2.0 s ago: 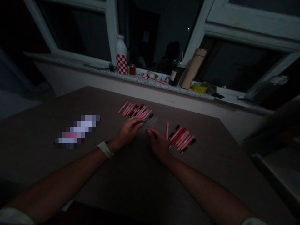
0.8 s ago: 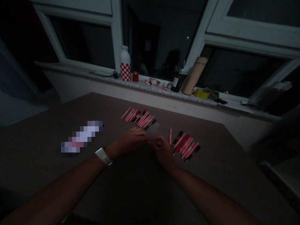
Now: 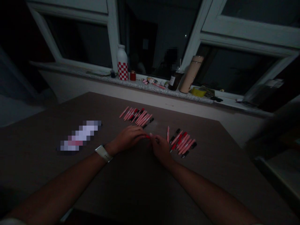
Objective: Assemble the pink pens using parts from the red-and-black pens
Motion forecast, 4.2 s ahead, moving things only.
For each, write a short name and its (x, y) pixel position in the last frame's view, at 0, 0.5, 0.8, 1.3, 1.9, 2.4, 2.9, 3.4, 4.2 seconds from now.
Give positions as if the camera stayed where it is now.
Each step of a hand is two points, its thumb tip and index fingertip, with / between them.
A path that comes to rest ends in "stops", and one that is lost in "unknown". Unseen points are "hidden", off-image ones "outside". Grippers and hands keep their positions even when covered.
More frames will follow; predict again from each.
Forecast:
red pen: (146, 136) (147, 136) (147, 136) (146, 136) (146, 135) (146, 137) (142, 130) stops
left hand: (145, 137)/(147, 135) (145, 138)/(147, 136) (145, 137)/(147, 136) (145, 137)/(147, 135) (145, 137)/(147, 136) (145, 138)/(147, 138) (143, 131)/(137, 123) (140, 125)/(132, 120) (142, 128)/(136, 119)
right hand: (151, 134)/(149, 141) (150, 135)/(148, 141) (149, 135)/(148, 140) (149, 135)/(149, 139) (150, 134)/(149, 140) (151, 134)/(149, 143) (153, 133)/(151, 140) (146, 138)/(145, 147) (146, 138)/(144, 146)

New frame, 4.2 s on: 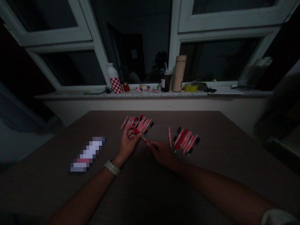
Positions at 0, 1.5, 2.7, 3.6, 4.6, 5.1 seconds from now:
pink pen: (170, 136) (170, 136) (169, 133) (152, 140) (149, 144) (149, 140)
red pen: (141, 136) (135, 131) stops
pink pen barrel: (153, 146) (152, 146) (161, 144) (158, 141) (157, 145) hidden
left hand: (142, 134)/(135, 128) (136, 133)/(133, 129) (171, 137)/(166, 139) (149, 144)/(154, 138) (149, 146)/(149, 146) (147, 143)/(149, 136)
right hand: (148, 143)/(148, 152) (147, 148)/(146, 146) (156, 142)/(156, 146) (152, 140)/(153, 140) (150, 141)/(150, 149) (156, 135)/(156, 145)

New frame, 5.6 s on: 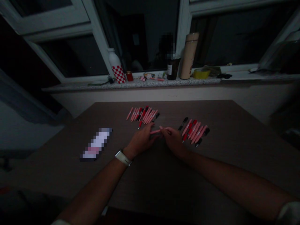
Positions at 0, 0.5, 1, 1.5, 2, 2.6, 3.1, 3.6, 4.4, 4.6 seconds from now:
left hand: (157, 136)/(155, 124) (155, 131)/(153, 121) (152, 129)/(153, 122) (154, 130)/(153, 123) (155, 130)/(153, 122) stops
right hand: (161, 127)/(162, 135) (169, 123)/(168, 132) (168, 123)/(169, 133) (169, 123)/(170, 132) (170, 122)/(169, 132) (165, 125)/(165, 129) stops

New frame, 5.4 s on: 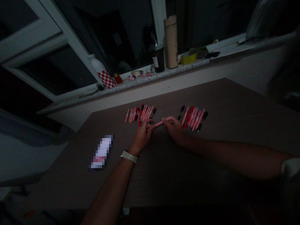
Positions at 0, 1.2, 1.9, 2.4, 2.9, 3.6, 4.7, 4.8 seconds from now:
pink pen: (159, 124) (159, 124) (160, 123) (161, 123) (163, 122) (166, 120) (171, 120) (171, 119)
left hand: (154, 127)/(154, 122) (157, 129)/(154, 123) (156, 127)/(157, 126) (155, 127)/(157, 132) (155, 127)/(157, 125) (154, 127)/(158, 125) (150, 127)/(153, 124) (150, 127)/(153, 124)
right hand: (163, 118)/(164, 123) (163, 118)/(165, 123) (164, 118)/(165, 123) (166, 116)/(167, 123) (166, 116)/(166, 123) (168, 115)/(167, 118) (175, 112)/(174, 116) (175, 112)/(174, 116)

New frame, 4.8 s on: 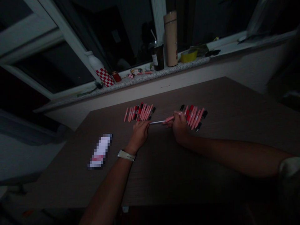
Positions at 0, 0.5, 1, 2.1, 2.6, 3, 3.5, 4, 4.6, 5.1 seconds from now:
pink pen: (171, 118) (171, 118) (173, 118) (171, 117) (170, 117) (171, 116) (170, 117) (163, 122) (163, 120) (168, 118)
pink pen barrel: (167, 122) (169, 122) (169, 122) (169, 121) (168, 121) (168, 121) (167, 123) (161, 127) (160, 127) (163, 125)
thin pen refill: (157, 122) (158, 123) (161, 125) (160, 127) (159, 127) (160, 126) (159, 129) (154, 130) (151, 131) (156, 130)
left hand: (149, 126)/(152, 123) (148, 125)/(152, 123) (151, 127)/(152, 126) (154, 130)/(154, 122) (154, 128)/(154, 123) (155, 130)/(154, 129) (153, 130)/(153, 129) (152, 131)/(152, 129) (151, 132)/(151, 129) (151, 129)/(151, 128)
right hand: (175, 110)/(173, 115) (176, 110)/(173, 116) (174, 111)/(172, 117) (170, 113)/(169, 119) (170, 112)/(168, 118) (171, 113)/(168, 118) (166, 116)/(166, 121) (159, 123)/(161, 127) (158, 123)/(164, 114) (162, 120)/(169, 113)

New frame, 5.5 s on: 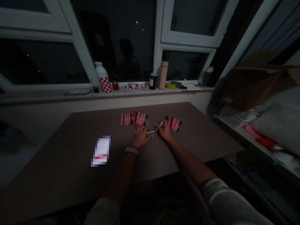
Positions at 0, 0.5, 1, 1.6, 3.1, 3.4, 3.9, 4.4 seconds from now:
left hand: (153, 136)/(149, 131) (152, 133)/(149, 130) (146, 128)/(145, 128) (144, 127)/(143, 126) (144, 127)/(143, 127) stops
right hand: (157, 125)/(160, 121) (158, 126)/(159, 123) (158, 127)/(158, 128) (156, 130)/(158, 132) (157, 130)/(157, 129) (158, 127)/(158, 129) (158, 126)/(158, 129) (154, 124)/(153, 125)

